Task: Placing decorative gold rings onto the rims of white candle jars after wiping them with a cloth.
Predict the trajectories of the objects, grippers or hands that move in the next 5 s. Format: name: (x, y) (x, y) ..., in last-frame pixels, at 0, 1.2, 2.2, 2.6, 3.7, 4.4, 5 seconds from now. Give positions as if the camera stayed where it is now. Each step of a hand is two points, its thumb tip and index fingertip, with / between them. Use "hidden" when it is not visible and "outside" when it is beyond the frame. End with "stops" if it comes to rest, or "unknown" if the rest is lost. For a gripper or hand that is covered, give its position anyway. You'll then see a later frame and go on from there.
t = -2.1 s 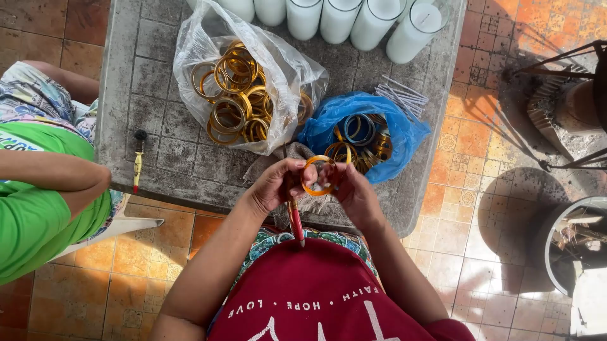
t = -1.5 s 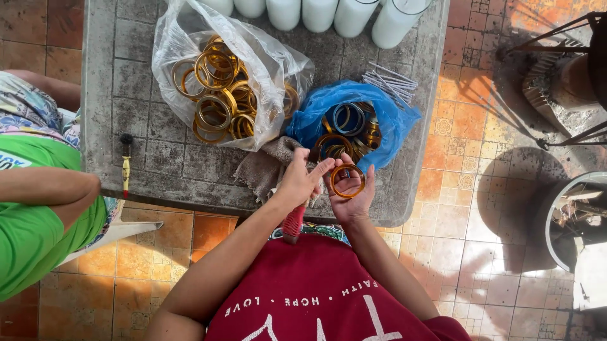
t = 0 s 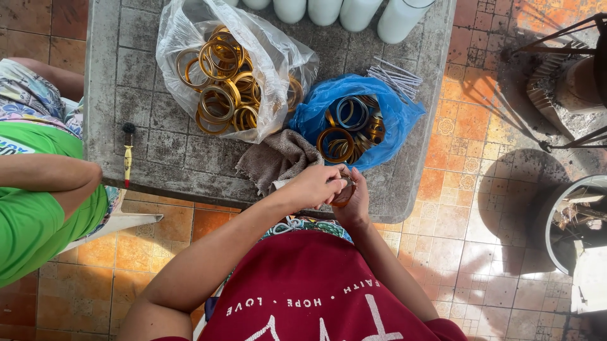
small gold ring: (341, 192) (333, 196) (336, 198) (330, 207) (351, 170) (386, 168) (393, 165)
red and yellow utility knife: hidden (277, 191) (295, 174) (275, 160) (310, 172) (325, 186) (305, 196)
left hand: (340, 185)/(337, 193) (330, 179)/(320, 187) (339, 177)/(328, 166) (327, 181)/(328, 184) (335, 165)/(327, 164) (332, 160)/(338, 176) (313, 185)/(318, 186)
right hand: (354, 168)/(335, 171) (335, 170)/(328, 185) (336, 168)/(319, 185) (327, 178)/(309, 192) (357, 181)/(362, 153) (389, 178)/(386, 153) (394, 169)/(394, 145)

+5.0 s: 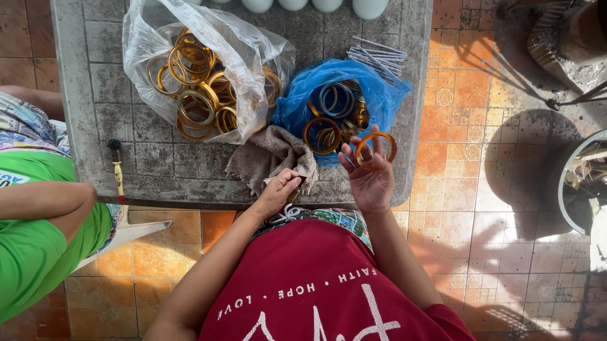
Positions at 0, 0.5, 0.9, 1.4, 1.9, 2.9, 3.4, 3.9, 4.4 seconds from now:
small gold ring: (376, 150) (365, 160) (374, 164) (370, 175) (372, 173) (359, 174) (356, 177) (359, 175) (358, 184)
red and yellow utility knife: (292, 191) (303, 194) (289, 195) (287, 201) (290, 202) (279, 189) (275, 197) (274, 200) (277, 208)
left hand: (299, 179)/(304, 179) (351, 162)/(342, 172) (343, 170)/(339, 177) (346, 176)/(340, 182) (353, 178)/(341, 187) (338, 184)/(332, 183) (333, 185)/(329, 185) (336, 177)/(327, 181) (332, 190)/(330, 199)
right hand: (376, 155)/(375, 128) (361, 168)/(361, 127) (397, 152)/(373, 140) (390, 168)/(363, 156) (399, 163)/(370, 152) (375, 157)/(350, 153) (374, 160)/(345, 155) (372, 157)/(350, 151) (380, 176)/(348, 162)

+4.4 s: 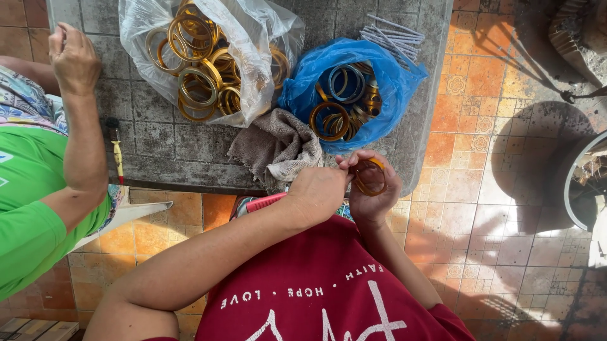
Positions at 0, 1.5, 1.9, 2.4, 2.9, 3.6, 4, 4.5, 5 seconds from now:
small gold ring: (369, 176) (360, 167) (352, 171) (385, 167) (388, 176) (400, 163) (382, 153) (385, 161) (379, 146)
red and yellow utility knife: (283, 197) (294, 153) (300, 154) (322, 173) (307, 182) (301, 186) (295, 193) (295, 191) (259, 183)
left hand: (340, 180)/(337, 189) (339, 180)/(342, 177) (349, 178)/(350, 184) (359, 165)/(353, 173) (367, 182)/(366, 167) (352, 179)/(338, 175) (344, 196)/(334, 191) (343, 195)/(332, 189) (302, 170)/(297, 170)
right hand: (393, 168)/(360, 152) (371, 149)/(345, 146) (358, 152)/(336, 155) (416, 153)/(388, 137) (418, 178)/(393, 150) (427, 156)/(408, 137) (406, 146)/(392, 146) (403, 161)/(395, 155) (407, 167)/(412, 163)

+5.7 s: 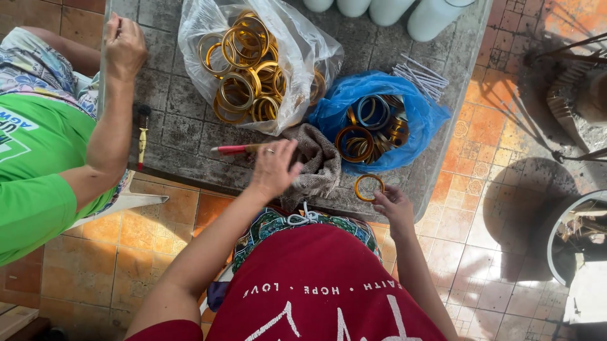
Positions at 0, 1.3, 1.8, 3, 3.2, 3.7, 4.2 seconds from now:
small gold ring: (369, 188) (350, 189) stops
red and yellow utility knife: (249, 148) (248, 139) (254, 152) (330, 195) (296, 165) (289, 126) (280, 180)
large gold ring: hidden hidden (380, 139) (382, 184) (373, 191) (343, 215) (339, 206)
left hand: (300, 164)/(297, 141) (300, 147)/(298, 146) (266, 159)/(267, 142) (364, 168)/(358, 162) (355, 164)/(357, 161) (343, 172)/(343, 183) (337, 191)/(327, 184)
right hand: (374, 193)/(381, 188) (327, 159)/(353, 129) (357, 149)/(399, 116) (405, 179)/(380, 149) (392, 163)/(354, 168) (354, 175)/(315, 197) (357, 167)/(319, 195)

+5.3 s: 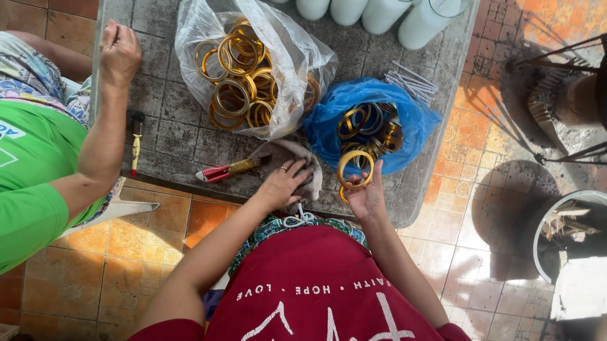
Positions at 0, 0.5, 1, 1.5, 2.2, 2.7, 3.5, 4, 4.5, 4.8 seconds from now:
gray-beige cloth: (292, 166) (329, 165) (287, 182) (294, 179) (391, 168) (358, 188) (350, 160) (339, 167) (304, 162) (321, 176)
large gold ring: (356, 170) (331, 199) (281, 131) (258, 98) stops
large gold ring: hidden hidden hidden (375, 140) (376, 165) (377, 182) (376, 184) (360, 166) (352, 186) (315, 180)
left hand: (299, 198)/(310, 171) (345, 184)/(340, 165) (271, 130)/(274, 126) (305, 188)/(312, 177) (385, 171)/(391, 162) (354, 216)/(369, 216) (352, 178)/(364, 172) (332, 156)/(327, 136) (296, 151)/(295, 150) (305, 171)/(316, 157)
right hand: (382, 163)/(365, 177) (328, 194)/(322, 190) (340, 119)/(359, 106) (382, 119)/(382, 122) (405, 170)/(374, 166) (395, 169)/(370, 156) (398, 172)/(375, 160) (371, 176)/(361, 173) (369, 181)/(367, 176) (340, 168)/(341, 165)

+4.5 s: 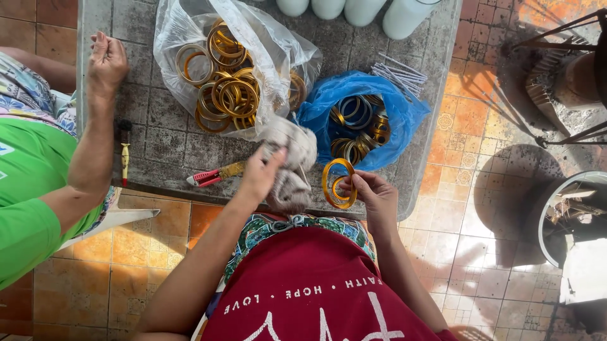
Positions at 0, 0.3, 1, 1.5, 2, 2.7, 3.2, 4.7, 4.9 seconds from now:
gray-beige cloth: (288, 161) (307, 174) (305, 173) (335, 135) (334, 161) (321, 150) (307, 179) (297, 156) (337, 153)
large gold ring: (339, 183) (301, 179) hidden hidden hidden hidden hidden hidden hidden
large gold ring: hidden hidden (358, 138) (347, 168) (360, 171) (366, 181) (255, 112) hidden hidden
large gold ring: hidden hidden hidden hidden hidden hidden hidden (348, 142) (352, 177)
left hand: (279, 150)/(280, 150) (290, 170)/(301, 156) (294, 189)/(296, 175) (336, 145)/(320, 126) (348, 185)/(342, 164) (325, 157)/(311, 142) (231, 111)/(237, 100) (296, 177)/(290, 147) (331, 164)/(323, 144)
right hand: (355, 177)/(354, 172) (326, 165)/(327, 162) (380, 143)/(376, 139) (355, 187)/(360, 181) (370, 177)/(366, 171) (348, 193)/(337, 177) (345, 128)/(351, 115) (364, 148)/(360, 143) (358, 167)/(352, 164)

